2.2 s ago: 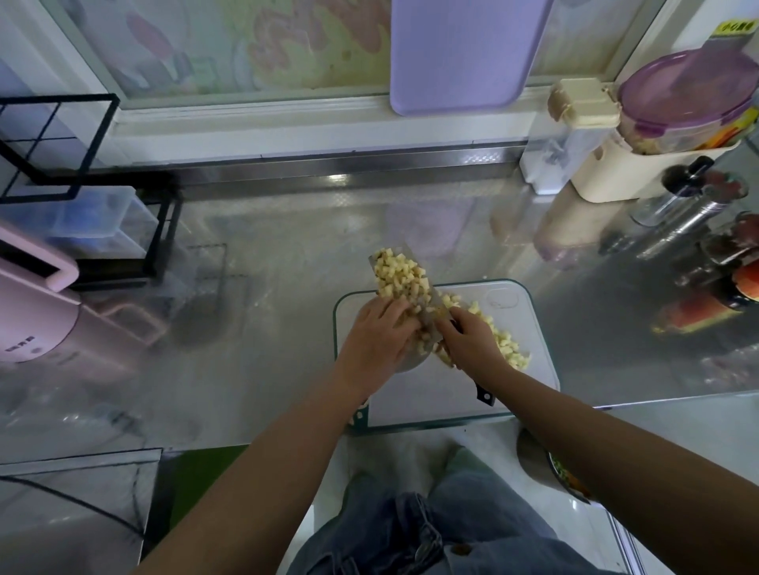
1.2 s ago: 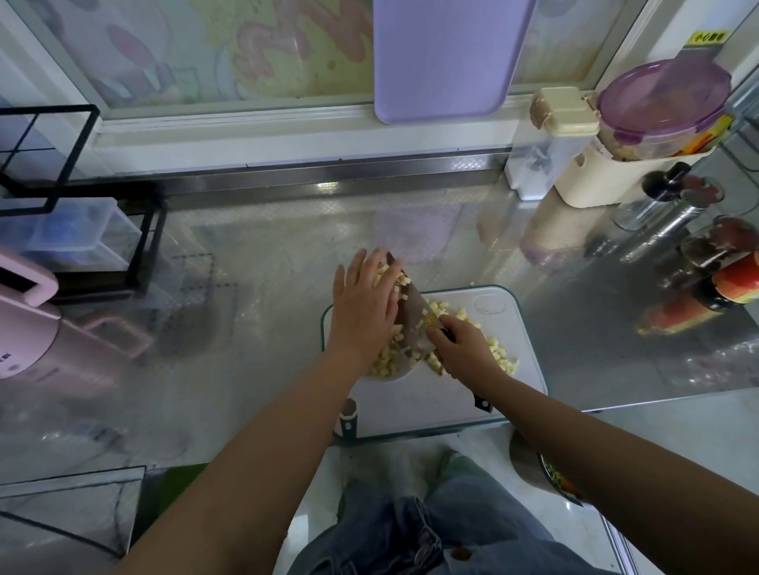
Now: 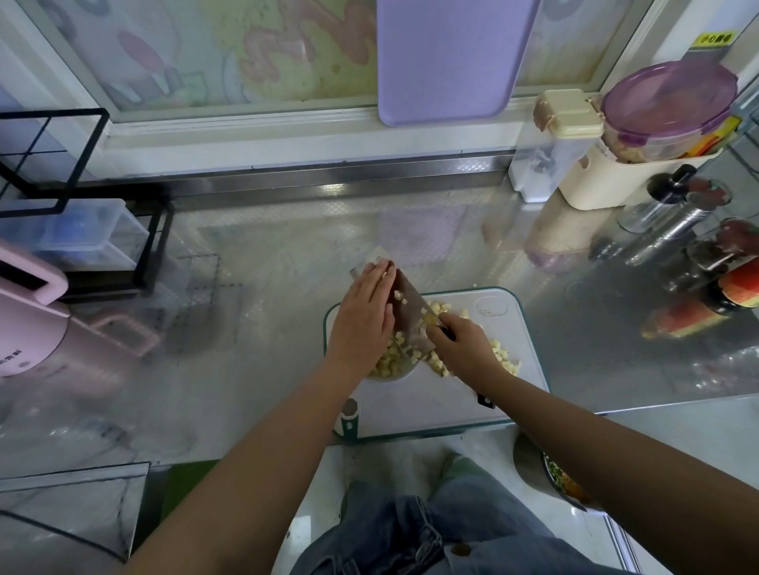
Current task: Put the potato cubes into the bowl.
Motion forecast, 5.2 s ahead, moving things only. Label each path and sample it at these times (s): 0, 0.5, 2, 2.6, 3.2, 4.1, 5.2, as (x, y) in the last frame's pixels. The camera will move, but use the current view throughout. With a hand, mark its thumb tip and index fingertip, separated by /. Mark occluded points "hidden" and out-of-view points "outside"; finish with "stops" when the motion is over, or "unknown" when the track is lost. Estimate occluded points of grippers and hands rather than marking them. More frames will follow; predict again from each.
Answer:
cleaver with black handle: (414, 313) (412, 303) (405, 300) (429, 305) (392, 322) (431, 348) (534, 337)
white bowl: (385, 349) (385, 349) (385, 349) (383, 349) (299, 338) (346, 329) (381, 333)
diced potato cubes: (390, 354) (390, 354) (390, 354) (390, 354) (390, 354) (465, 353) (489, 335)
left hand: (386, 301)/(389, 268) (388, 326)/(395, 290) (401, 360)/(411, 325) (364, 342)/(357, 321) (272, 354)/(276, 355) (318, 341)/(315, 343) (447, 330)/(423, 308)
right hand: (430, 327)/(436, 343) (435, 315)/(432, 337) (438, 324)/(430, 339) (455, 321)/(451, 343) (409, 341)/(406, 346) (437, 370)/(434, 376) (547, 355)/(559, 374)

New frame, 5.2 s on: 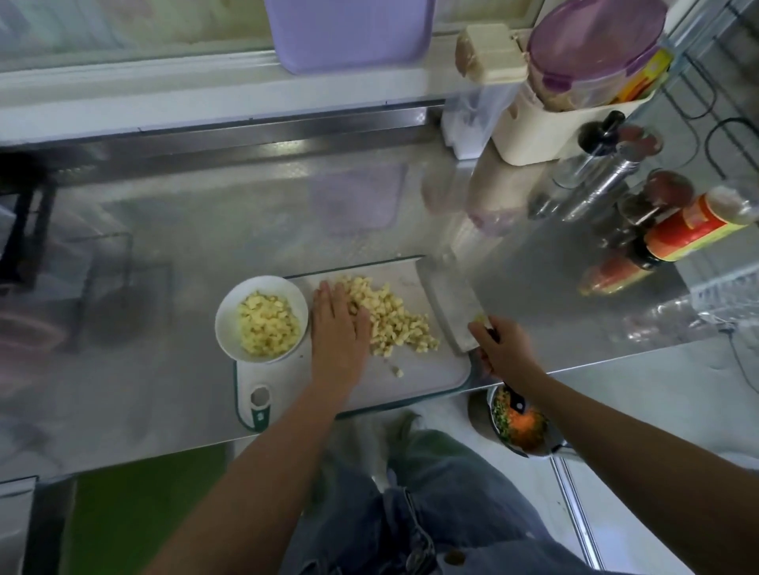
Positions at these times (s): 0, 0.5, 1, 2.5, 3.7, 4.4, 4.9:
cleaver with black handle: (457, 307) (412, 306) (415, 311) (327, 299) (314, 287) (312, 275) (325, 276)
diced potato cubes: (387, 317) (383, 303) (387, 299) (186, 324) (176, 359) (140, 400) (140, 400)
left hand: (361, 308)/(338, 285) (364, 309)/(338, 285) (358, 305)/(348, 282) (279, 274)/(286, 238) (293, 297)/(311, 261) (299, 329)/(314, 291) (281, 348)/(292, 326)
right hand: (471, 325)/(480, 344) (418, 332)/(432, 350) (424, 324)/(429, 343) (345, 306)/(331, 324) (339, 302)/(334, 326) (348, 294)/(340, 315) (355, 294)/(348, 318)

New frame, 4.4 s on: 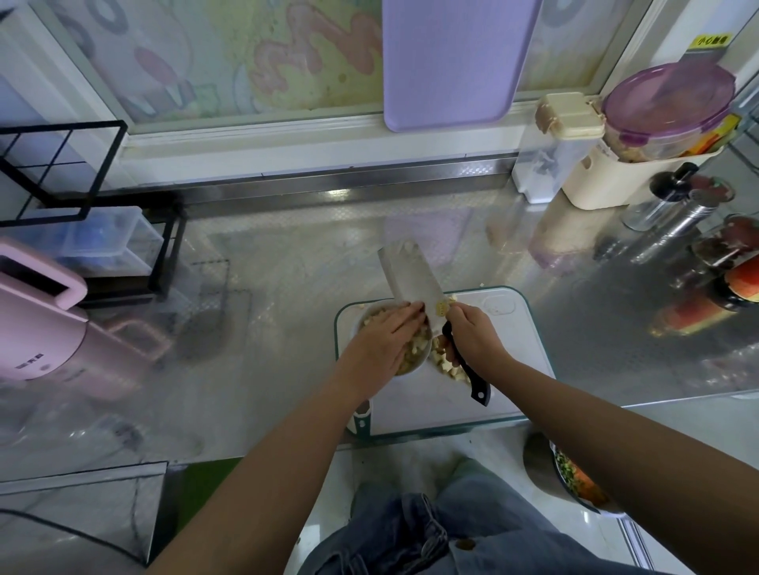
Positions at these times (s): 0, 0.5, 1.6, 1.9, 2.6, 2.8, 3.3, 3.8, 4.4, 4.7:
cleaver with black handle: (421, 294) (433, 295) (440, 318) (451, 318) (369, 325) (367, 330) (441, 353) (481, 294) (480, 307) (489, 314)
white bowl: (395, 338) (395, 338) (395, 338) (394, 341) (287, 334) (288, 336) (348, 329) (362, 332) stops
diced potato cubes: (412, 344) (412, 344) (412, 344) (412, 344) (412, 344) (412, 344) (460, 354) (456, 343) stops
left hand: (407, 341)/(422, 308) (389, 358)/(399, 339) (378, 344)/(392, 339) (373, 343)/(369, 317) (266, 351)/(266, 351) (265, 351)/(266, 352) (323, 339)/(321, 342) (320, 346)/(327, 356) (343, 374)/(335, 379) (380, 375)/(388, 382)
right hand: (451, 312)/(446, 330) (459, 312)/(455, 332) (462, 330)/(457, 354) (474, 332)/(469, 355) (379, 340)/(376, 348) (375, 347)/(372, 351) (443, 377)/(439, 381) (511, 315)/(502, 305) (521, 304)/(505, 299) (529, 318)/(517, 315)

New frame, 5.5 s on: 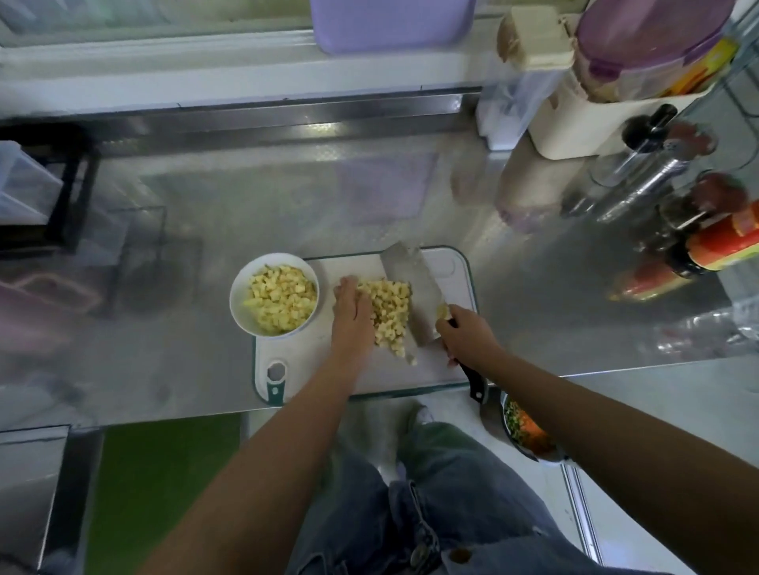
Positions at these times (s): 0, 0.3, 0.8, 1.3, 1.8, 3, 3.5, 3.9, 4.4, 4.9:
cleaver with black handle: (421, 300) (405, 299) (417, 296) (356, 292) (314, 293) (317, 288) (313, 281) (315, 278) (318, 277) (330, 280)
white bowl: (275, 295) (275, 295) (275, 295) (279, 294) (288, 304) stops
diced potato cubes: (388, 312) (389, 308) (403, 290) (342, 278) (294, 283) (302, 294) (293, 302) (295, 309) (279, 312) (279, 312)
left hand: (365, 294)/(352, 277) (373, 287)/(360, 271) (369, 283)/(375, 271) (247, 310)/(238, 294) (248, 294)/(240, 278) (277, 294)/(291, 272) (276, 298)/(289, 275) (286, 303)/(303, 268) (290, 316)/(315, 284) (281, 312)/(294, 297)
right hand: (437, 319)/(437, 325) (414, 323)/(413, 331) (437, 318)/(441, 324) (378, 313)/(378, 322) (340, 312)/(338, 323) (344, 304)/(342, 319) (339, 295)/(337, 314) (339, 297)/(337, 315) (342, 298)/(336, 316) (353, 297)/(347, 318)

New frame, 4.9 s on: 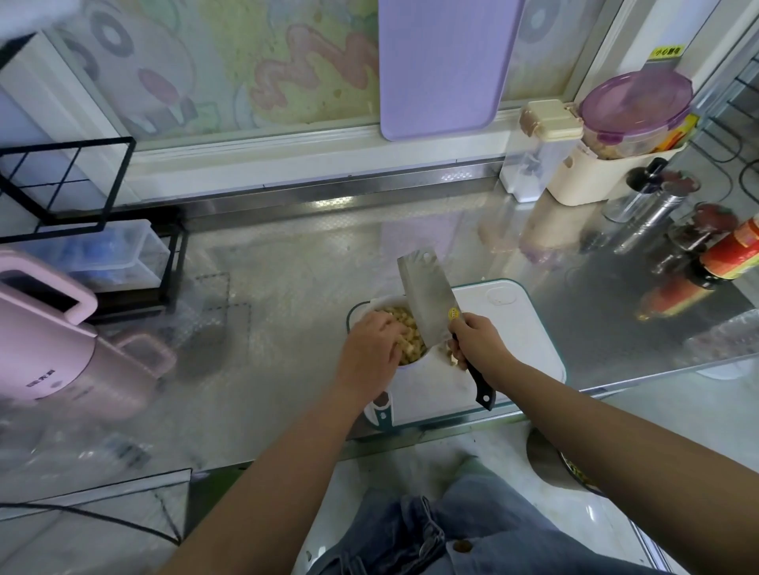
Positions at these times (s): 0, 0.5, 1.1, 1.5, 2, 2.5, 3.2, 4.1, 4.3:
cleaver with black handle: (432, 306) (434, 315) (450, 308) (446, 338) (456, 343) (489, 297) (487, 327) (534, 358) (510, 363)
white bowl: (395, 331) (396, 334) (394, 331) (366, 337) (363, 337) (385, 330) stops
diced potato cubes: (403, 334) (403, 334) (403, 334) (473, 334) (483, 343) (465, 343) (471, 351) (475, 350) (480, 349)
left hand: (393, 337)/(401, 324) (371, 299)/(371, 286) (365, 335)/(360, 338) (340, 354)/(338, 358) (338, 355)/(336, 360) (355, 338)/(337, 340) (354, 340)/(349, 351) (459, 351)/(444, 330) (464, 343)/(442, 325)
right hand: (452, 318)/(452, 336) (456, 327)/(459, 343) (466, 328)/(469, 344) (464, 361)/(465, 372) (477, 365)/(481, 379) (526, 310)/(517, 306) (524, 316)/(511, 313) (553, 372)/(559, 397) (525, 380)/(533, 401)

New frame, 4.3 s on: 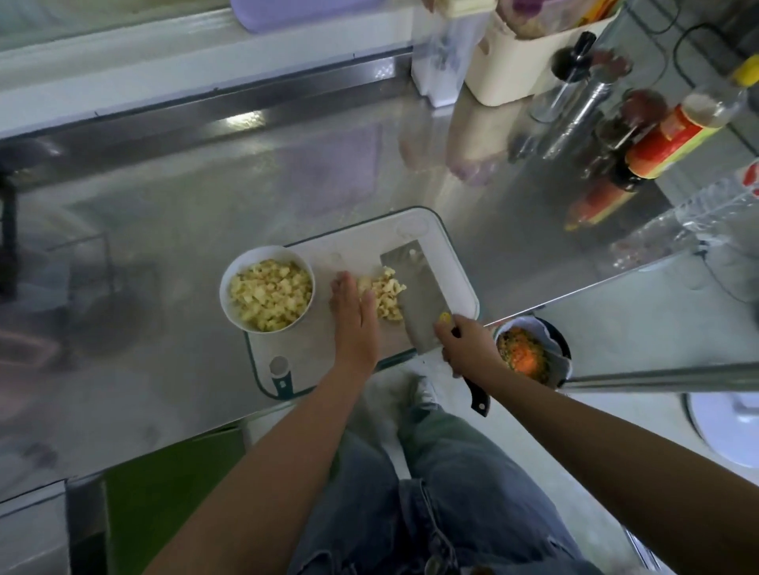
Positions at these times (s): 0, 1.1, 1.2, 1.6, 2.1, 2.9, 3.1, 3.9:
cleaver with black handle: (421, 305) (370, 262) (353, 267) (314, 275) (308, 283) (302, 270) (298, 281) (295, 258)
diced potato cubes: (384, 295) (358, 247) (338, 254) (300, 261) (298, 287) (299, 279) (293, 293) (268, 291)
left hand: (365, 291)/(343, 273) (331, 237)/(322, 209) (303, 232)/(299, 205) (248, 270)/(265, 262) (284, 254)/(294, 230) (256, 277)/(263, 262) (278, 270)/(289, 240) (278, 314)/(288, 273)
right hand: (437, 321)/(444, 342) (388, 268)/(395, 293) (370, 270)/(377, 293) (335, 272)/(342, 293) (317, 277)/(328, 300) (324, 272)/(330, 294) (307, 272)/(317, 299) (327, 260)/(326, 285)

